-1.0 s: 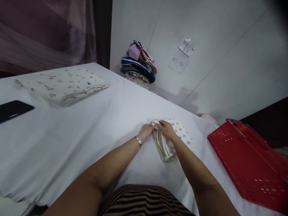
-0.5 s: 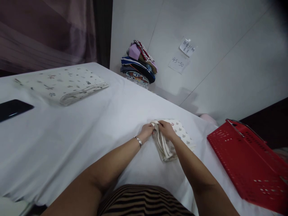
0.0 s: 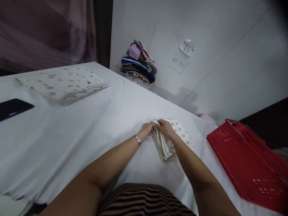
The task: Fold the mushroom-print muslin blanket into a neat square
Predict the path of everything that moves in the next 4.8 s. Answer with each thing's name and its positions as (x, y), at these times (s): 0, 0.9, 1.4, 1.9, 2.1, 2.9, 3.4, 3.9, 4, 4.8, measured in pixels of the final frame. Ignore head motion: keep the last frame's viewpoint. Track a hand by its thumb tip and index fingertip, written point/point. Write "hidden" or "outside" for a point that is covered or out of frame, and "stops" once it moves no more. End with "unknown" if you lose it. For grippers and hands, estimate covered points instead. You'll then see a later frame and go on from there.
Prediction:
left hand: (156, 125)/(155, 127) (156, 124)/(156, 128) (153, 124)/(154, 128) (155, 123)/(155, 125) (156, 124)/(155, 126) (157, 125)/(156, 127) (157, 127)/(156, 129) (159, 130)/(157, 131) (160, 129)/(159, 131) (157, 138)/(159, 139)
right hand: (157, 126)/(155, 124) (163, 121)/(164, 119) (163, 122)/(163, 119) (175, 122)/(177, 119) (175, 122)/(178, 120) (160, 148)/(162, 138) (164, 149)/(163, 143) (167, 149)/(164, 144) (167, 149)/(164, 143) (172, 146)/(169, 138)

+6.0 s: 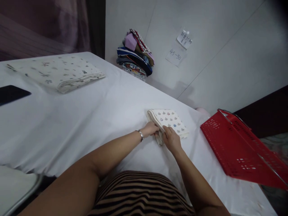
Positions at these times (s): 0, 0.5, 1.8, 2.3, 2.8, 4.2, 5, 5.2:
cream mushroom-print muslin blanket: (168, 122) (168, 123) (169, 123) (167, 123) (167, 122) (166, 122) (162, 123) (163, 123)
left hand: (160, 130)/(160, 130) (161, 132)/(162, 133) (150, 127)/(155, 127) (151, 126)/(152, 126) (150, 127)/(152, 127) (148, 127)/(154, 124) stops
right hand: (165, 133)/(163, 126) (164, 134)/(161, 127) (166, 133)/(164, 125) (164, 134)/(162, 127) (158, 133)/(159, 122) (156, 130)/(156, 125) (172, 124)/(176, 120) (174, 126)/(178, 123)

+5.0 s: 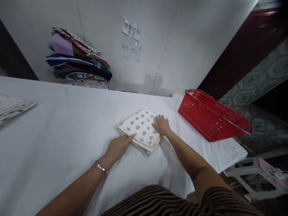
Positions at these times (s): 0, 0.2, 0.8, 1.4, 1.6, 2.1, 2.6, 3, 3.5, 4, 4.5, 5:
left hand: (126, 142)/(133, 135) (127, 142)/(134, 136) (129, 141)/(135, 136) (130, 140)/(134, 138) (130, 142)/(133, 140) (119, 134)/(121, 133) (121, 133)/(126, 129) (120, 133)/(126, 129) (133, 134)/(135, 128) (139, 131)/(138, 125) (139, 132)/(138, 125) (155, 142)/(152, 137)
right hand: (152, 124)/(155, 118) (155, 125)/(158, 119) (132, 120)/(133, 114) (126, 127)/(126, 119) (126, 128)/(125, 121) unknown

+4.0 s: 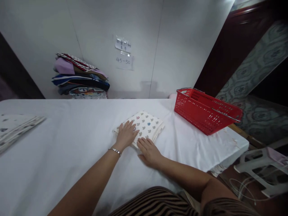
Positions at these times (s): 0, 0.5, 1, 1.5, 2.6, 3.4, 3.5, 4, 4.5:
left hand: (135, 131)/(135, 127) (136, 133)/(135, 127) (151, 139)/(148, 136) (148, 140)/(148, 140) (146, 136)/(146, 139) (151, 142)/(150, 141) (154, 142)/(153, 136) (153, 147)/(154, 136) (158, 146)/(154, 135)
right hand: (139, 156)/(136, 144) (146, 134)/(146, 126) (162, 122)/(159, 121) (160, 126)/(156, 126) (158, 129)/(154, 127) (160, 128)/(156, 127) (160, 128)/(156, 127) (156, 126)/(153, 121) (155, 122)/(154, 119)

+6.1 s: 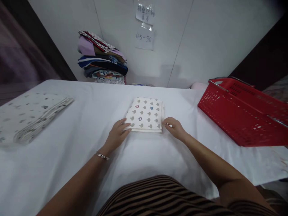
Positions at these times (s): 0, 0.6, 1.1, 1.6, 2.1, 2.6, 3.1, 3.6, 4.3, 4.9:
left hand: (129, 129)/(130, 125) (130, 126)/(133, 126) (132, 130)/(134, 125) (134, 129)/(135, 128) (132, 128)/(134, 127) (141, 129)/(143, 127) (141, 130)/(143, 129) (139, 131)/(141, 129) (137, 129)/(140, 128) (135, 131)/(140, 129)
right hand: (164, 124)/(161, 124) (162, 129)/(158, 130) (159, 132)/(157, 132) (162, 129)/(159, 130) (163, 129)/(159, 129) (161, 131)/(160, 131) (158, 129)/(156, 131) (160, 132)/(157, 132) (162, 127)/(159, 125) (162, 129)/(159, 129)

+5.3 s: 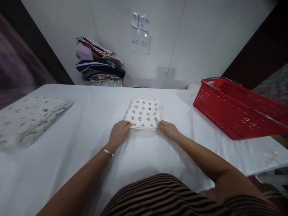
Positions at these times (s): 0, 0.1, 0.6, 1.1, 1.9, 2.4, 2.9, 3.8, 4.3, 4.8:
left hand: (129, 128)/(133, 125) (127, 128)/(130, 125) (125, 128)/(127, 126) (124, 127)/(127, 127) (144, 126)/(145, 120) (154, 122)/(154, 116) (154, 123)/(155, 117) (156, 124)/(157, 117) (156, 124)/(156, 117) (157, 119)/(156, 119)
right hand: (162, 128)/(158, 128) (162, 128)/(159, 129) (160, 128)/(159, 129) (147, 128)/(145, 129) (158, 130)/(153, 127) (160, 117)/(161, 112) (161, 110)/(162, 107) (161, 105)/(163, 102) stops

